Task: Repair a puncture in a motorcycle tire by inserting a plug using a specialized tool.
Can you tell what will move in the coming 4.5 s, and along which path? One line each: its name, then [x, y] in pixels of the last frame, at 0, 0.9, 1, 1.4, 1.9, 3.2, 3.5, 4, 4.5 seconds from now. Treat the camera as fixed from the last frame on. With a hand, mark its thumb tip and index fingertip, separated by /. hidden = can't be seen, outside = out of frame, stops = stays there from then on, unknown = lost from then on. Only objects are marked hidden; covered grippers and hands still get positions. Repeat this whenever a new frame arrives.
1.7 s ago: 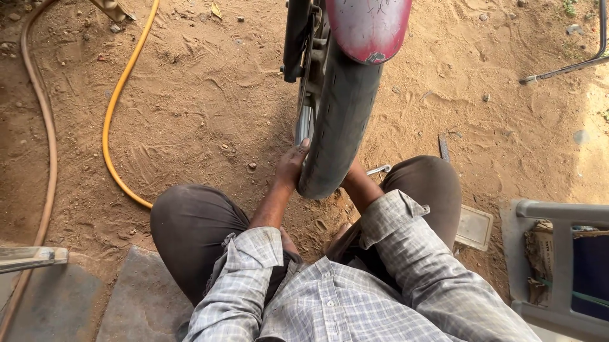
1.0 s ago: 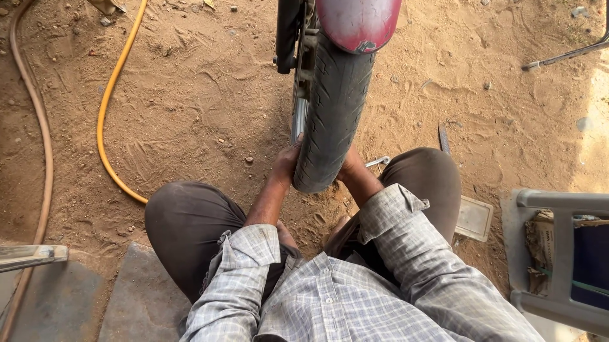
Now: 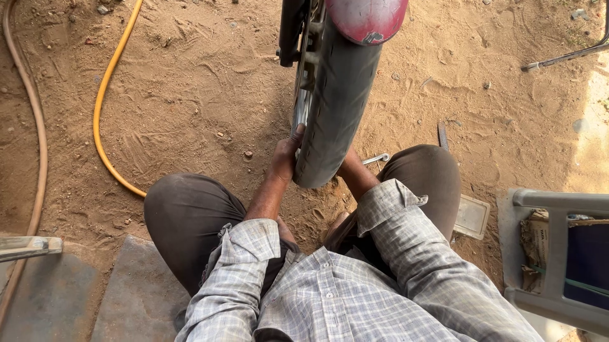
left hand: [298, 128]/[313, 141] [296, 126]/[314, 131] [296, 126]/[315, 132] [301, 127]/[313, 133] [302, 127]/[308, 128] [301, 126]/[305, 134] [301, 129]/[311, 141] [300, 127]/[315, 138] [302, 128]/[313, 137]
right hand: [321, 126]/[319, 122] [322, 129]/[319, 125] [326, 133]/[322, 128] [334, 140]/[330, 135] [327, 122]/[323, 117] [350, 154]/[344, 146] [354, 162]/[348, 154] [359, 169]/[353, 161] [367, 175]/[360, 166]

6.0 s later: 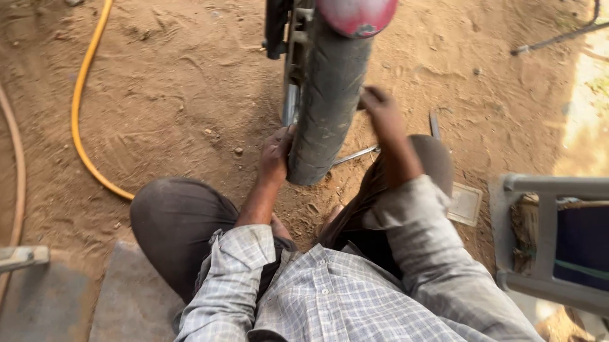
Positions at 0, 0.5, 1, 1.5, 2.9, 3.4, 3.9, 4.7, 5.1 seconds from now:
motorcycle front wheel with black tire: [326, 105] [345, 112] [284, 90] [296, 106] [345, 104] [348, 108] [346, 108] stops
thin metal pick with bent end: hidden hidden hidden hidden [439, 105] [425, 109] [424, 109] [421, 82] [417, 79]
beige plastic box lid: [462, 204] [462, 204] [477, 144] [473, 180] [458, 180] stops
left hand: [292, 127]/[308, 132] [305, 130]/[317, 137] [284, 133]/[285, 128] [296, 153]/[294, 140] [305, 123]/[327, 131] [311, 131]/[327, 143] [308, 131]/[329, 137] [307, 131]/[325, 143] [306, 131]/[324, 140]
right hand: [357, 92]/[357, 88] [461, 219]/[459, 217] [476, 152]/[468, 149] [428, 175]/[434, 174] [446, 104]/[422, 104] [398, 106]/[394, 95] [396, 107]/[391, 100] [393, 92]/[391, 92] [390, 92]/[388, 92]

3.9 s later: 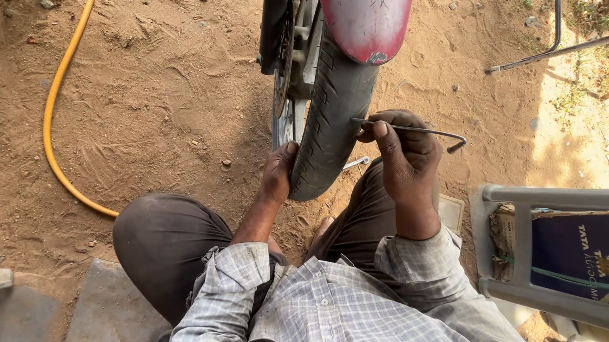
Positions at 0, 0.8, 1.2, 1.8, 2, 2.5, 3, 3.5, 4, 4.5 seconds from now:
thin metal pick with bent end: [411, 128] [407, 101] [404, 97] [412, 120] [408, 129] [404, 142] [397, 177] [396, 152] [395, 155] [383, 172]
right hand: [382, 126]/[377, 118] [379, 109]/[377, 109] [376, 110]/[373, 109] [383, 123]/[376, 122] [376, 129]/[369, 127] [371, 134]/[369, 126] [363, 159]/[355, 154] [374, 141]/[374, 131] [374, 140]/[370, 133] [365, 148]/[358, 145]

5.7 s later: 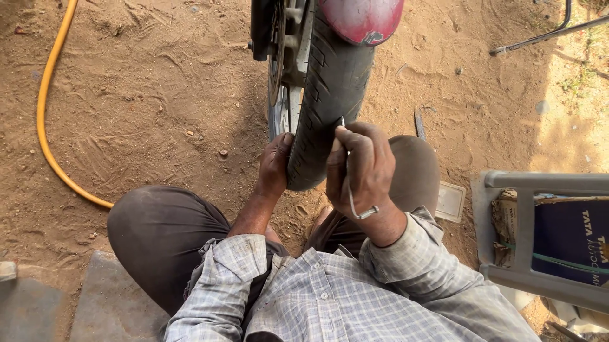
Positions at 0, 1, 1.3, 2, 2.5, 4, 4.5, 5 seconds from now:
motorcycle front wheel with black tire: [324, 110] [329, 108] [330, 105] [334, 104] [328, 104] [310, 102] [273, 86] [277, 64]
thin metal pick with bent end: [348, 176] [400, 173] [390, 170] [381, 147] [387, 140] [193, 135] [193, 135] [196, 128]
left hand: [285, 135]/[302, 145] [293, 134]/[297, 132] [318, 150]/[299, 116] [352, 183]/[310, 123] [343, 156]/[292, 107] [269, 114]/[282, 116] [203, 151]/[199, 152] [216, 154]/[213, 153]
right hand: [338, 138]/[343, 131] [385, 145]/[375, 124] [374, 146]/[376, 132] [363, 133]/[363, 123] [367, 128]/[363, 116] [347, 121]/[352, 113] [284, 116]/[281, 113] [294, 118]/[293, 115]

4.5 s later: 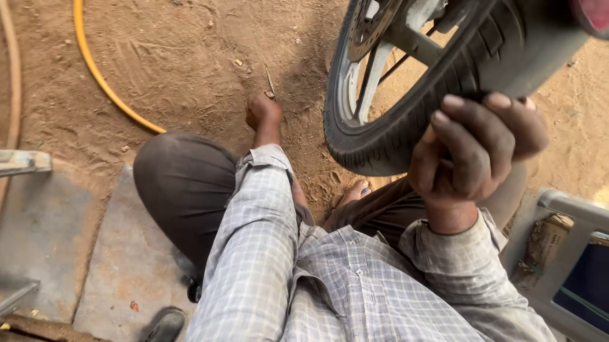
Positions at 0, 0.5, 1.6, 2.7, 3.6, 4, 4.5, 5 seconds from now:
motorcycle front wheel with black tire: [433, 81] [442, 50] [545, 119] [477, 100] [500, 106] [499, 107] [499, 106] [495, 102]
thin metal pick with bent end: [269, 82] [280, 84] outside hidden outside outside outside hidden
left hand: [271, 106]/[266, 106] [279, 110]/[276, 108] [347, 89]/[342, 89] [467, 95]/[455, 79] [509, 84]/[488, 81] [509, 86]/[489, 82] [509, 88]/[488, 83] [506, 85]/[483, 83]
right hand: [435, 123]/[435, 119] [439, 125]/[441, 122] [474, 180]/[491, 165] [563, 210]/[567, 184] outside/[590, 193] outside/[595, 190] outside [558, 187]/[588, 177]

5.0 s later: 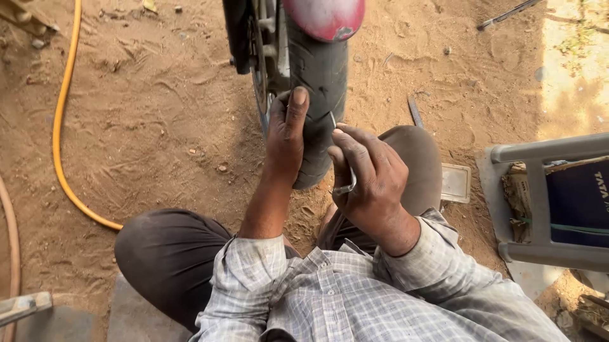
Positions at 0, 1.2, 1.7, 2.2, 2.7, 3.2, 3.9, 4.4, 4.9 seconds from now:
thin metal pick with bent end: [344, 152] [329, 145] [322, 141] [316, 141] [318, 151] [326, 150] [350, 134] [325, 143] [311, 140]
left hand: [297, 94]/[304, 95] [338, 143]/[326, 152] [323, 138]/[317, 156] [321, 140]/[313, 144] [324, 153]/[317, 154] [332, 150]/[329, 157] [367, 142]/[352, 149] [327, 146]/[321, 145] [314, 140]/[311, 139]
right hand: [332, 145]/[338, 132] [354, 113]/[329, 103] [354, 112]/[321, 106] [356, 110]/[322, 103] [357, 110]/[322, 103] [356, 111]/[324, 101] [338, 135]/[324, 131] [356, 111]/[320, 106] [357, 111]/[324, 100]

